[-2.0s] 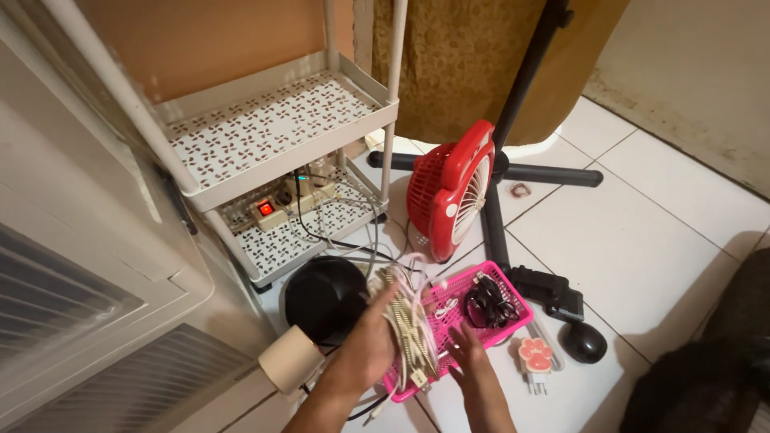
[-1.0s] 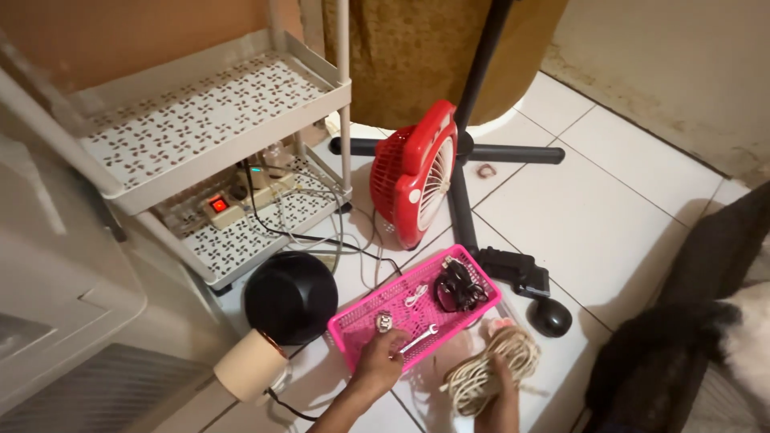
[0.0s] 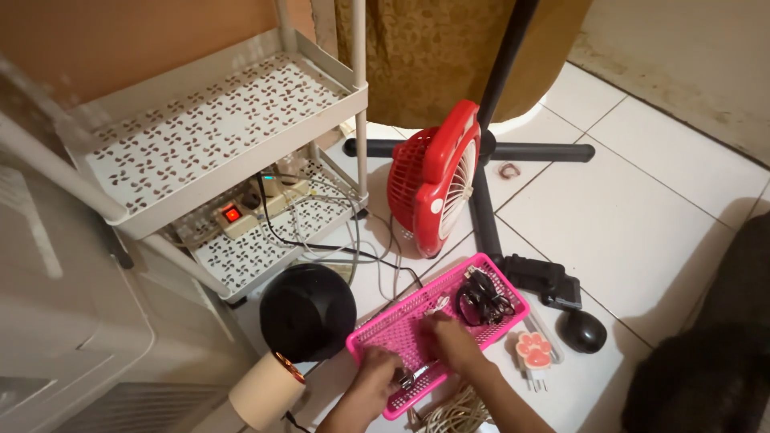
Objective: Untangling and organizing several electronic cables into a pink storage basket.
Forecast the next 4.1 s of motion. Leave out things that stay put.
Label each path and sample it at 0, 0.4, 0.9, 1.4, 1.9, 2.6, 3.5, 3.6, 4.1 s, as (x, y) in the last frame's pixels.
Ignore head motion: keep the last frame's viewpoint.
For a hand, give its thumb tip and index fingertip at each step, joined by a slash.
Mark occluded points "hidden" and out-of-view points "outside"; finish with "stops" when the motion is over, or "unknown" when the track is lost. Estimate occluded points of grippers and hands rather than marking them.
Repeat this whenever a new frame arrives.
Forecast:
silver-faced wristwatch: (396, 353) (397, 370) (470, 380) (519, 390) (504, 397) hidden hidden hidden hidden
small silver wrench: (416, 375) (416, 375) (416, 375) (416, 375) (416, 375) (416, 375) (434, 343) (429, 335) (510, 384)
small coiled white cable: (438, 307) (438, 307) (438, 307) (438, 307) (440, 311) (524, 412) hidden hidden hidden
black wristwatch: (470, 308) (470, 308) (470, 308) (470, 308) (476, 303) (530, 391) (518, 393) stops
bunch of black and metal watches: (487, 295) (487, 295) (487, 295) (487, 295) (487, 295) (487, 295) (498, 279) (521, 279) (595, 386)
left hand: (402, 361)/(399, 355) (392, 348)/(389, 350) (458, 384)/(468, 373) (430, 335)/(436, 320) (416, 333)/(423, 323) (487, 384)/(485, 370) (416, 352)/(413, 347) (418, 348)/(411, 344) (501, 411)/(493, 383)
right hand: (426, 341)/(423, 340) (434, 348)/(430, 344) (496, 363)/(481, 362) (507, 395)/(517, 385) (472, 311)/(495, 312) (512, 327)/(518, 322) (479, 300)/(487, 282) (502, 301)/(509, 286) (564, 384)/(577, 378)

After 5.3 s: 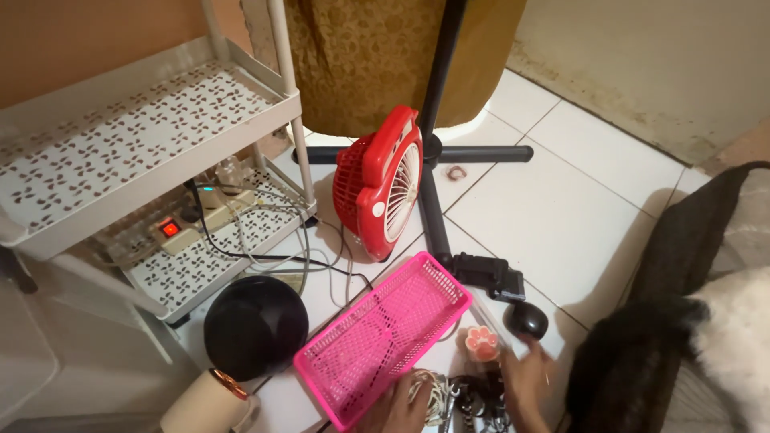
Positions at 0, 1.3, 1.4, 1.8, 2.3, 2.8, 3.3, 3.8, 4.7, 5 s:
large black phone stand: (480, 271) (404, 317) (379, 335) (336, 369) (371, 337) (351, 345) (296, 303) (296, 317) (310, 307) (305, 300)
small black phone stand: (508, 285) (508, 285) (508, 285) (508, 285) (508, 285) (510, 283) (393, 306) (345, 366) (335, 396) (335, 396)
black oval case: (526, 321) (526, 321) (526, 321) (526, 321) (526, 321) (526, 321) (526, 321) (526, 321) (527, 307) (349, 359)
left hand: (412, 398)/(423, 377) (366, 345)/(364, 322) (350, 360)/(332, 330) (331, 391)/(302, 374) (376, 341)/(355, 327) (343, 342)/(341, 326) (286, 295)/(294, 282) (293, 304)/(298, 293) (298, 291)/(303, 280) (290, 285)/(298, 275)
right hand: (504, 349)/(518, 338) (410, 355)/(435, 309) (393, 375)/(415, 321) (344, 410)/(371, 357) (403, 359)/(402, 340) (498, 296)/(530, 274) (410, 308)/(404, 305) (366, 353)/(367, 342) (505, 318)/(533, 291) (348, 378)/(356, 326)

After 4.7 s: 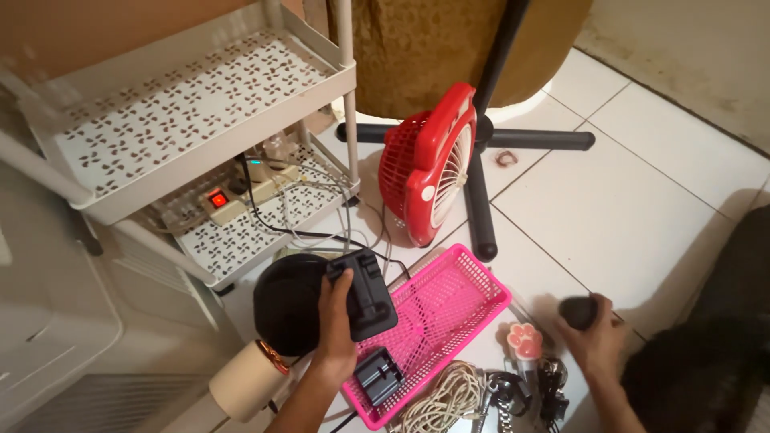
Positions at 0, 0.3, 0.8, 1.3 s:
black oval case: (579, 313) (389, 347) (370, 350) (367, 364)
right hand: (551, 321)/(585, 296) (386, 365)/(396, 313) (378, 339)/(380, 334) (378, 374)/(377, 342)

